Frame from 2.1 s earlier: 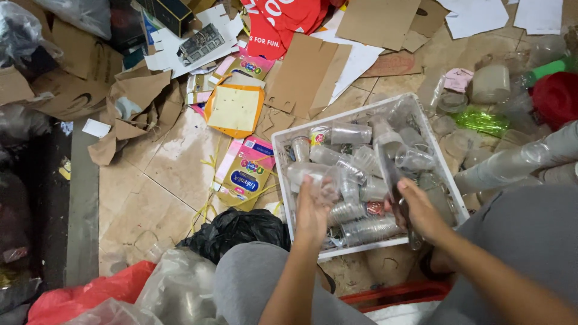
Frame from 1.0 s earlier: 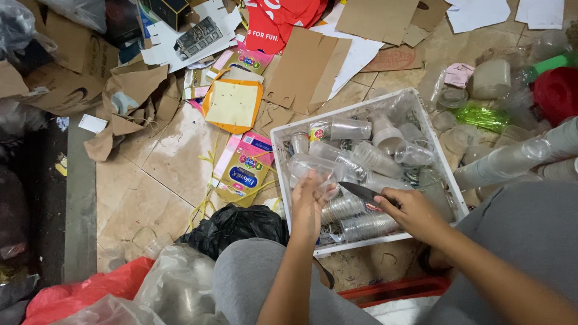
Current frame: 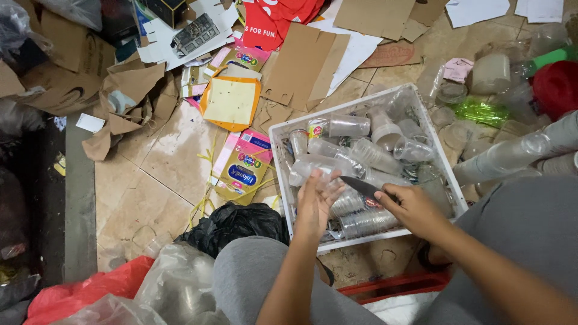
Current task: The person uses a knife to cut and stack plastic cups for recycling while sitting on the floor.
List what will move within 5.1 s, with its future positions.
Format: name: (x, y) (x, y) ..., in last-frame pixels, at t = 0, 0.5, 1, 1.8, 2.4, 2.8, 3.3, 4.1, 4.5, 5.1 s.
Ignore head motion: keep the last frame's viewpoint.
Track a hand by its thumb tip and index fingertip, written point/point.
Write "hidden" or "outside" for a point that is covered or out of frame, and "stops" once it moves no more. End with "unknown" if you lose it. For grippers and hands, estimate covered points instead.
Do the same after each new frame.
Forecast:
left hand: (312, 171)/(321, 175) (311, 171)/(324, 176) (309, 172)/(329, 174) (314, 170)/(326, 171) (322, 177)/(335, 172) (321, 173)/(334, 169) (325, 179)/(335, 173) (322, 174)/(333, 166) (321, 177)/(331, 167) (326, 180)/(335, 172)

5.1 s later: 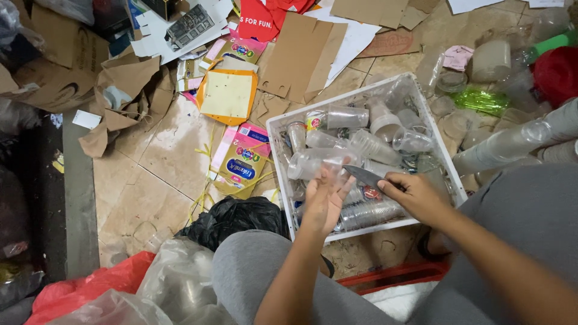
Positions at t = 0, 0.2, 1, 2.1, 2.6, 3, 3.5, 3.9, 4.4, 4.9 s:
kitchen knife: (374, 181) (372, 181) (373, 183) (400, 165) (393, 164) (396, 169) (554, 68) (563, 94) (574, 98) (499, 131)
clear plastic cup: (319, 164) (319, 164) (319, 165) (340, 168) (323, 163) (374, 185) (492, 107) hidden hidden hidden
left hand: (323, 174)/(331, 166) (317, 171)/(329, 164) (320, 171)/(332, 159) (360, 182)/(325, 157) (342, 172)/(304, 156) (381, 209)/(362, 185) (353, 189)/(321, 162) (363, 218)/(347, 191) (356, 212)/(341, 189) (355, 210)/(339, 186)
right hand: (383, 185)/(391, 198) (379, 187)/(389, 201) (381, 188)/(391, 202) (402, 171)/(400, 165) (396, 172)/(391, 162) (381, 186)/(381, 168) (502, 109)/(541, 84) (540, 125)/outside (531, 127)/outside (491, 129)/(496, 126)

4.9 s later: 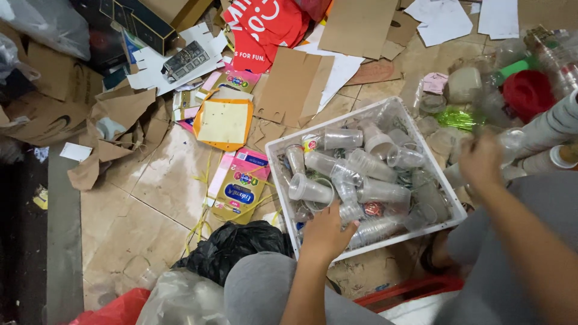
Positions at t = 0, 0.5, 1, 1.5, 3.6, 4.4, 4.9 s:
kitchen knife: (475, 144) (422, 182) (417, 181) (388, 182) (428, 133) (395, 160) (426, 160)
clear plastic cup: hidden hidden hidden hidden (419, 171) (402, 210) (382, 207)
left hand: (355, 223)/(337, 201) (356, 225)/(336, 205) (297, 212)/(280, 197) (318, 213)/(301, 201) outside (430, 235)/(395, 184) (405, 224)/(375, 188)
right hand: (468, 143)/(472, 140) (416, 193)/(420, 194) (405, 199)/(417, 206) (399, 210)/(403, 201) (437, 165)/(417, 156) (410, 181)/(397, 186) (401, 202)/(419, 198)

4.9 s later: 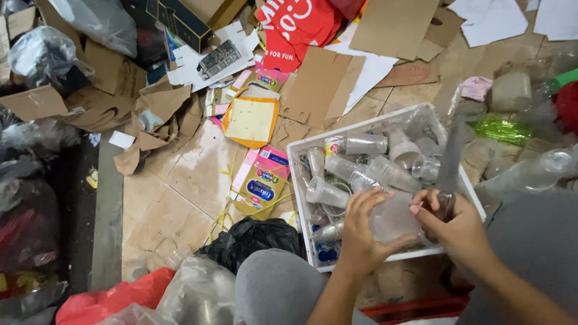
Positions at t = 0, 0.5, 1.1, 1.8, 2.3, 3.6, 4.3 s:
kitchen knife: (449, 173) (443, 177) (463, 178) (475, 180) (455, 182) (393, 182) (355, 200)
clear plastic cup: (395, 218) (387, 218) (395, 219) (405, 200) (387, 209) (328, 201) (320, 208)
left hand: (415, 238)/(386, 198) (409, 236)/(380, 194) (415, 235)/(385, 196) (375, 216)/(372, 214) (372, 209)/(386, 212) (305, 201)/(329, 200) (303, 210)/(331, 205)
right hand: (418, 214)/(437, 212) (411, 218)/(430, 209) (413, 218)/(436, 212) (426, 199)/(451, 201) (411, 212)/(434, 211) (389, 201)/(381, 211) (350, 220)/(346, 225)

